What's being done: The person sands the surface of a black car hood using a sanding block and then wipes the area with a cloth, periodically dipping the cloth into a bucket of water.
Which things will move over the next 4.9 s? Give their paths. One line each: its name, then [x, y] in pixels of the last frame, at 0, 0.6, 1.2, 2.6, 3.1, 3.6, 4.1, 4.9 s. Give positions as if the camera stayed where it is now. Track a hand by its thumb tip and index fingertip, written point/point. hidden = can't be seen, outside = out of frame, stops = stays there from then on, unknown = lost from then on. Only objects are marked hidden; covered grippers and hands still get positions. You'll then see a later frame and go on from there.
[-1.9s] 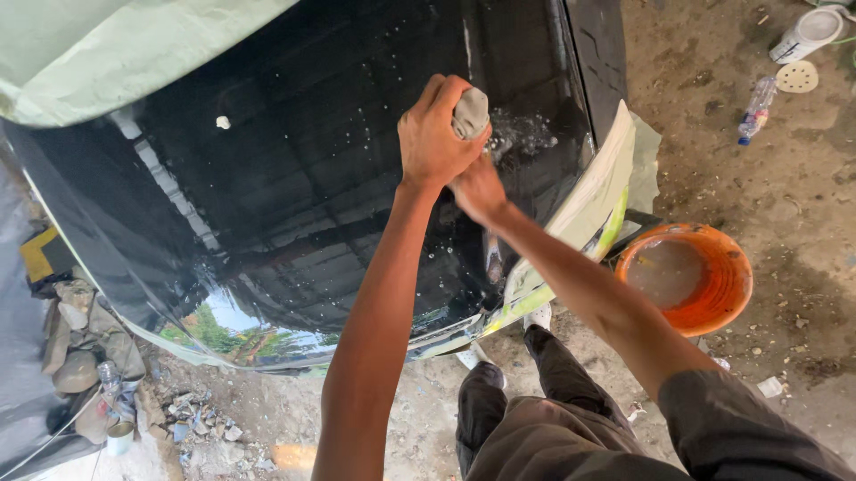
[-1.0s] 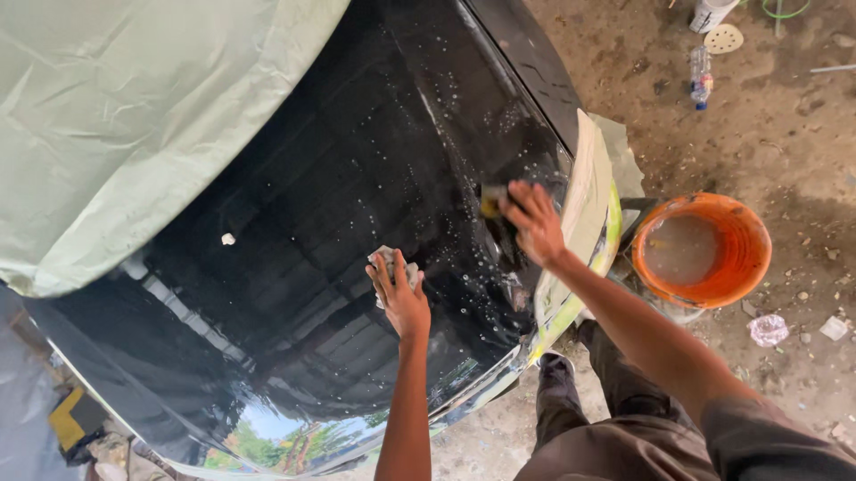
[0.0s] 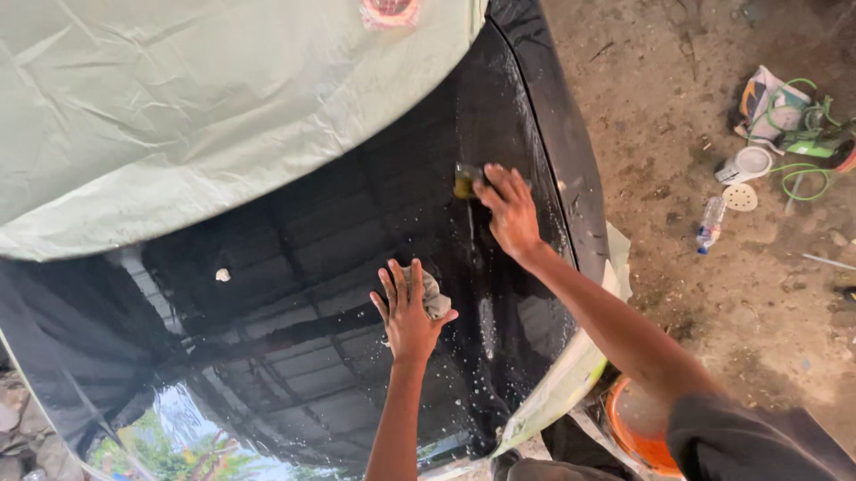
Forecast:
grey cloth: [423, 294] [421, 296] [415, 297] [306, 450] [309, 449] [315, 457] [303, 453] outside
sanding block with yellow sandpaper: [472, 182] [462, 73] [471, 139] [349, 339] [371, 427] outside [385, 458] [408, 413]
left hand: [459, 313]/[415, 262] [457, 314]/[413, 262] [449, 314]/[405, 265] [321, 456]/[288, 436] [326, 454]/[293, 434] [316, 467]/[307, 433] [308, 459]/[293, 439] outside
right hand: [498, 184]/[479, 165] [490, 106]/[470, 79] [500, 174]/[485, 145] [372, 359]/[352, 352] [391, 433]/[375, 426] outside [404, 459]/[376, 470] [417, 425]/[407, 429]

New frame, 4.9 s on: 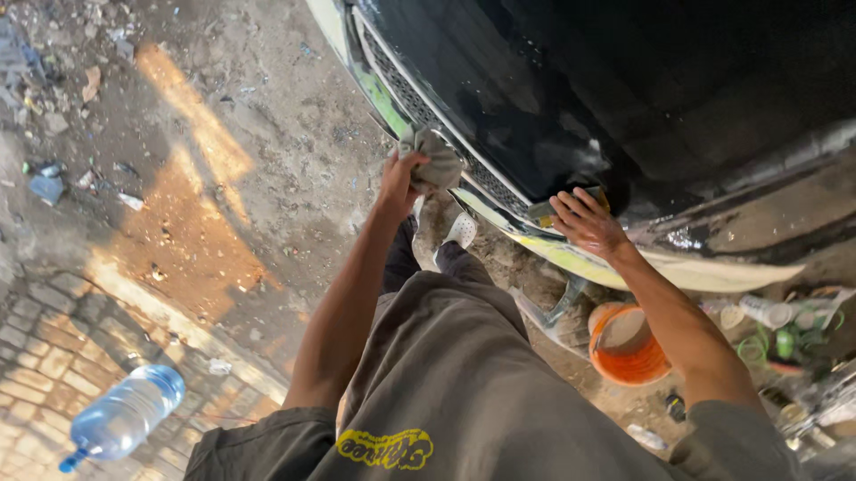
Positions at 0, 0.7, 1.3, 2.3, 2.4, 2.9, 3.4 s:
grey cloth: [432, 160] [413, 69] [424, 20] [429, 30] [435, 22] [459, 18] [577, 55]
sanding block with yellow sandpaper: [567, 206] [427, 24] outside outside outside [545, 103] [750, 61]
left hand: [423, 156]/[420, 147] [421, 88]/[406, 66] [434, 51]/outside [429, 52]/outside [431, 49]/outside [452, 39]/outside [572, 100]/[614, 43]
right hand: [554, 219]/[548, 210] [427, 50]/[421, 36] outside outside outside [553, 116]/[559, 94] [717, 96]/[748, 67]

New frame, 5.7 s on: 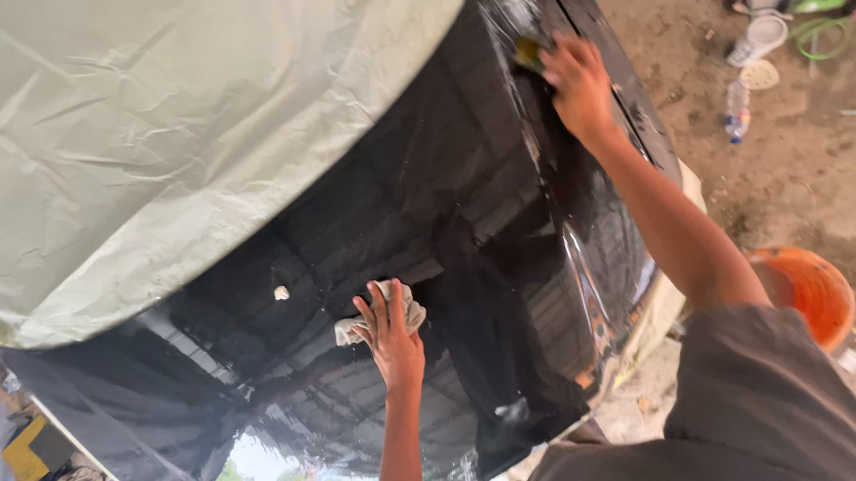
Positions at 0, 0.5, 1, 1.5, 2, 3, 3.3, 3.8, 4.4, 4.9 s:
grey cloth: [385, 311] [385, 330] [450, 424] [445, 443] [396, 300] [406, 302] [406, 303] [453, 268] [422, 332] [391, 283]
sanding block with yellow sandpaper: [535, 55] [566, 220] [499, 272] [470, 319] [465, 276] [306, 49] stops
left hand: [408, 328]/[395, 281] [409, 342]/[401, 308] [467, 431]/[448, 408] [451, 438]/[421, 428] [432, 297]/[391, 277] [442, 293]/[399, 277] [422, 290]/[396, 285] [482, 308]/[426, 278] [458, 323]/[442, 302] [349, 209]/[339, 195]
right hand: [564, 83]/[552, 51] [580, 242]/[573, 228] [507, 288]/[504, 281] [499, 315]/[482, 316] [498, 262]/[472, 263] [347, 79]/[320, 53] [432, 271]/[420, 244] [429, 232]/[430, 237] [404, 356]/[382, 343] [320, 230]/[327, 205]

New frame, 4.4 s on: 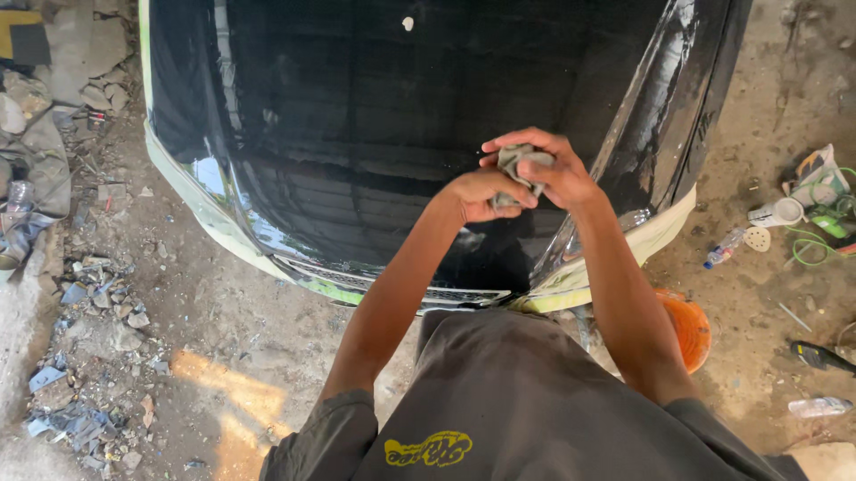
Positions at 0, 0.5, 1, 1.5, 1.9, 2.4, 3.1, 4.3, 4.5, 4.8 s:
grey cloth: [520, 174] [522, 129] [524, 89] [526, 53] [524, 76] [643, 148] [606, 133] [529, 151] [573, 129] [705, 87]
left hand: [534, 200]/[535, 178] [526, 63]/[532, 45] [518, 67]/[520, 44] [531, 70]/[515, 42] [480, 64]/[472, 53] [572, 143]/[576, 77] [571, 152]/[566, 116] [466, 176]/[448, 141] [496, 139]/[472, 101] [507, 149]/[474, 101]
right hand: [520, 162]/[504, 147] [508, 49]/[531, 37] [522, 33]/[534, 25] [539, 50]/[542, 39] [570, 71]/[581, 66] [608, 112]/[639, 95] [652, 162]/[668, 129] [525, 164]/[542, 131] [611, 127]/[614, 93] [704, 76]/[750, 55]

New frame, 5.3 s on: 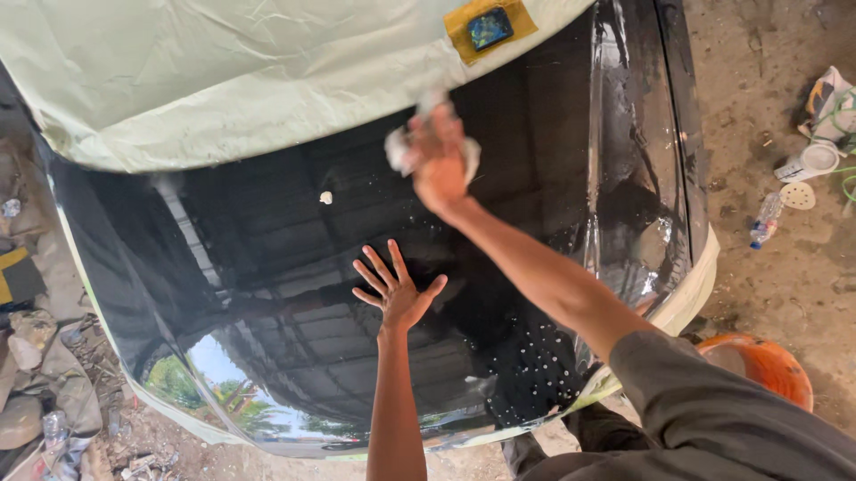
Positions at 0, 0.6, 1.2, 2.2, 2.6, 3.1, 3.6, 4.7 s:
grey cloth: [432, 144] [610, 1] [640, 171] [481, 348] [524, 360] [542, 284] [467, 309] [503, 318]
left hand: [447, 279]/[389, 242] [444, 267]/[387, 232] [441, 281]/[382, 234] [407, 355]/[385, 327] [415, 366]/[392, 336] [409, 371]/[394, 342] [399, 346]/[387, 330] [506, 295]/[468, 256]
right hand: [418, 158]/[417, 143] [604, 21]/outside [631, 207]/[633, 184] [495, 368]/[477, 352] [510, 382]/[507, 361] [557, 293]/[542, 282] [484, 325]/[475, 322] [509, 315]/[497, 300]

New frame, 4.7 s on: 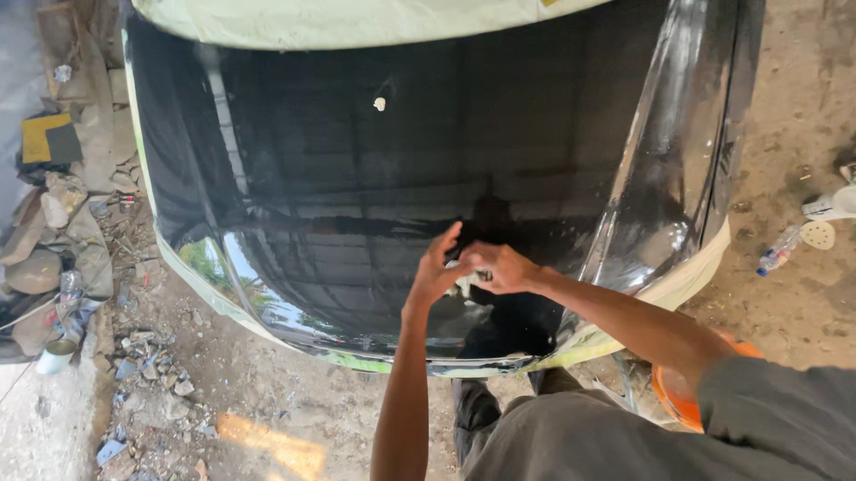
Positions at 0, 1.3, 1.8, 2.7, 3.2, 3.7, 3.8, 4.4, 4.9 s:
grey cloth: [469, 278] [519, 98] [699, 250] [713, 393] [724, 432] [614, 361] [598, 368] [475, 330] [505, 255]
left hand: [477, 256]/[452, 215] [533, 147]/[514, 141] [702, 267]/[687, 257] [702, 412]/[700, 402] [701, 438]/[716, 418] [618, 361]/[603, 344] [597, 360]/[577, 345] [513, 332]/[497, 303] [505, 337]/[516, 279]
right hand: [476, 278]/[468, 261] [505, 107]/[517, 113] [729, 223]/[732, 228] [753, 393]/[749, 399] [753, 424]/[758, 437] [631, 391]/[642, 345] [617, 365]/[624, 339] [511, 334]/[510, 305] [525, 239]/[543, 230]

